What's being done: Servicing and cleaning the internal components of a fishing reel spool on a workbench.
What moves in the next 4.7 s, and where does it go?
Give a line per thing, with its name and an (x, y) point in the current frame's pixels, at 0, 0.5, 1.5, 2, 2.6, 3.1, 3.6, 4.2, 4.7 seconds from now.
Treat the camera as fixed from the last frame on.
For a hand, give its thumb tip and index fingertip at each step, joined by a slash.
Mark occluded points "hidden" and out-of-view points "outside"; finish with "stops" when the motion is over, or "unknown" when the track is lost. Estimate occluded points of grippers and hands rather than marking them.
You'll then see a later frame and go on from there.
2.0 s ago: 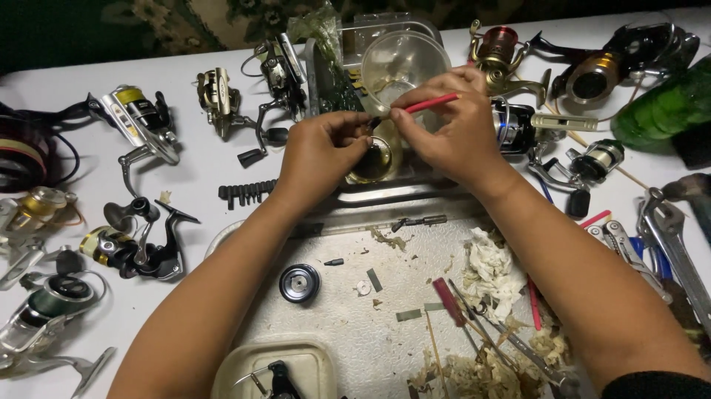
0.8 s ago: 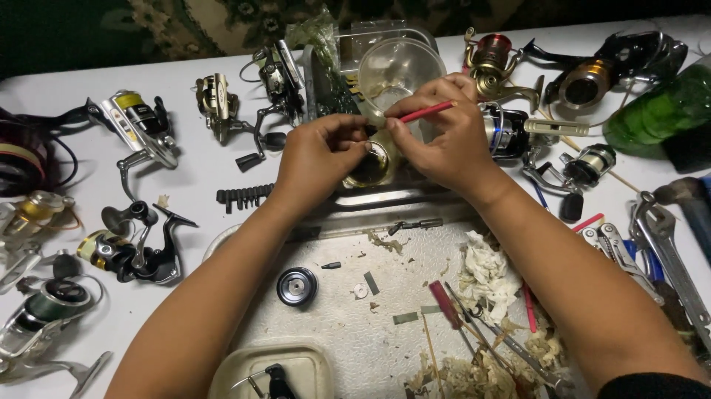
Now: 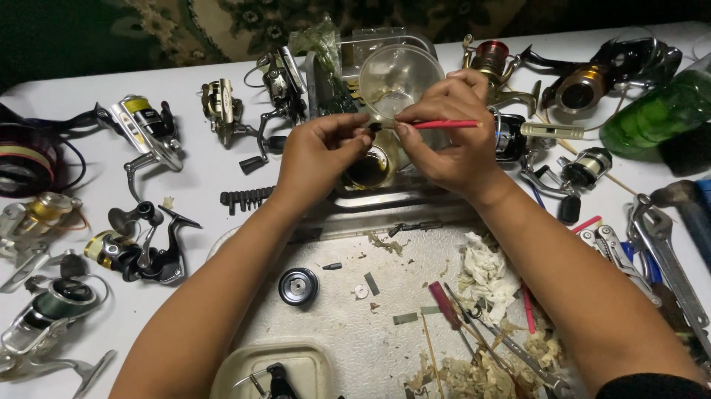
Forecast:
red-handled brush: (427, 124) (414, 133) (427, 90) (415, 100) (420, 117) (409, 119) (407, 125) stops
right hand: (396, 126)/(399, 124) (387, 133)/(390, 131) (412, 92)/(412, 93) (397, 107)/(404, 104) (398, 115)/(401, 109) (387, 124)/(392, 120) (381, 135)/(385, 128) (387, 131)/(391, 134) (385, 132)/(389, 133)

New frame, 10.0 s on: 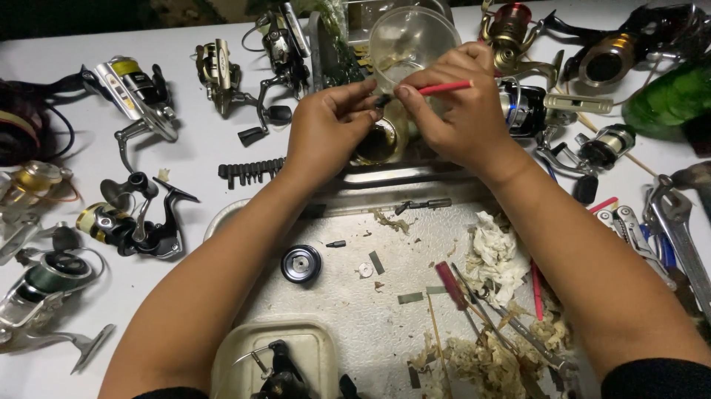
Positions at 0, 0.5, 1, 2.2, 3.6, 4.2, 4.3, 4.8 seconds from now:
red-handled brush: (427, 90) (423, 100) (428, 93) (426, 94) (425, 95) (427, 94) (435, 86) (448, 83)
left hand: (379, 116)/(374, 81) (376, 117)/(374, 82) (376, 118)/(374, 83) (377, 120)/(375, 84) (377, 124)/(376, 88) (377, 124)/(376, 86) (379, 123)/(377, 87) (382, 116)/(386, 104)
right hand: (395, 94)/(397, 97) (390, 101)/(390, 105) (397, 97)/(398, 103) (393, 99)/(390, 106) (395, 102)/(392, 105) (394, 100)/(393, 101) (404, 87)/(402, 92) (417, 76)/(416, 92)

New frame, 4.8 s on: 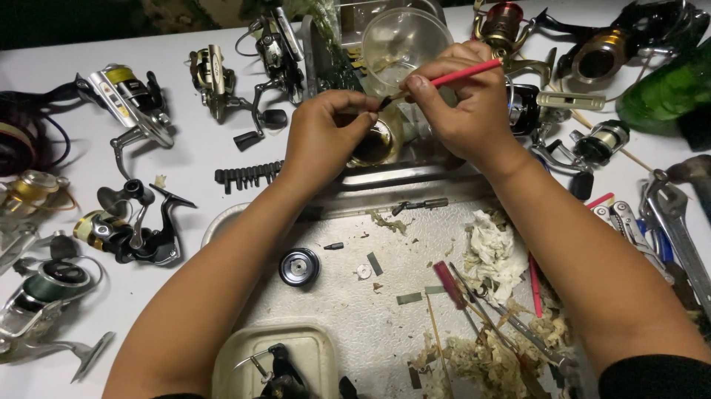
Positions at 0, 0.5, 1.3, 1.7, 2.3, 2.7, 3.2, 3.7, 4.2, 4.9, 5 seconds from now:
red-handled brush: (440, 81) (440, 82) (422, 102) (422, 92) (426, 91) (422, 89) (422, 97) (424, 93) (425, 89) (424, 94) (425, 85)
right hand: (410, 75)/(408, 91) (409, 79)/(413, 91) (386, 105)/(385, 101) (391, 96)/(388, 96) (391, 98)/(388, 96) (393, 94)/(392, 97) (388, 101)/(386, 104) (396, 98)/(394, 104) (396, 92)/(397, 99) (393, 96)/(390, 104) (394, 91)/(393, 97)

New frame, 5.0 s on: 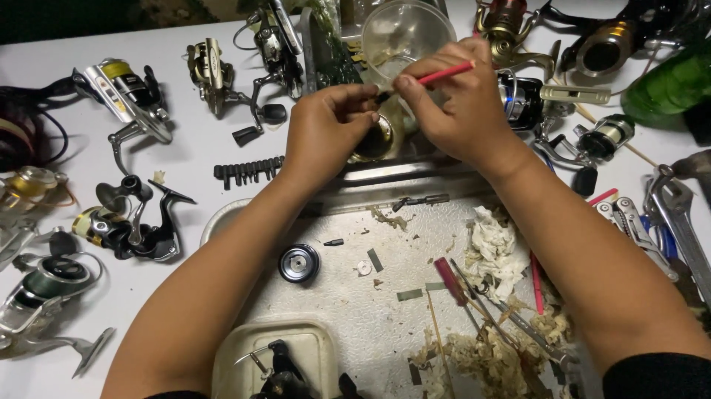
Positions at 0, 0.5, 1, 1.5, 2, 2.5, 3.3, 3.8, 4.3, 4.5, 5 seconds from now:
red-handled brush: (425, 80) (425, 84) (422, 91) (422, 89) (422, 82) (425, 80) (424, 86) (431, 82) (423, 86) (425, 83) (444, 63)
right hand: (395, 86)/(394, 93) (395, 88)/(392, 93) (392, 94)/(387, 101) (394, 92)/(391, 101) (395, 87)/(392, 94) (395, 88)/(391, 92) (390, 94)/(388, 94) (400, 86)/(400, 97) (393, 90)/(392, 104) (392, 86)/(392, 92) (413, 59)/(410, 57)

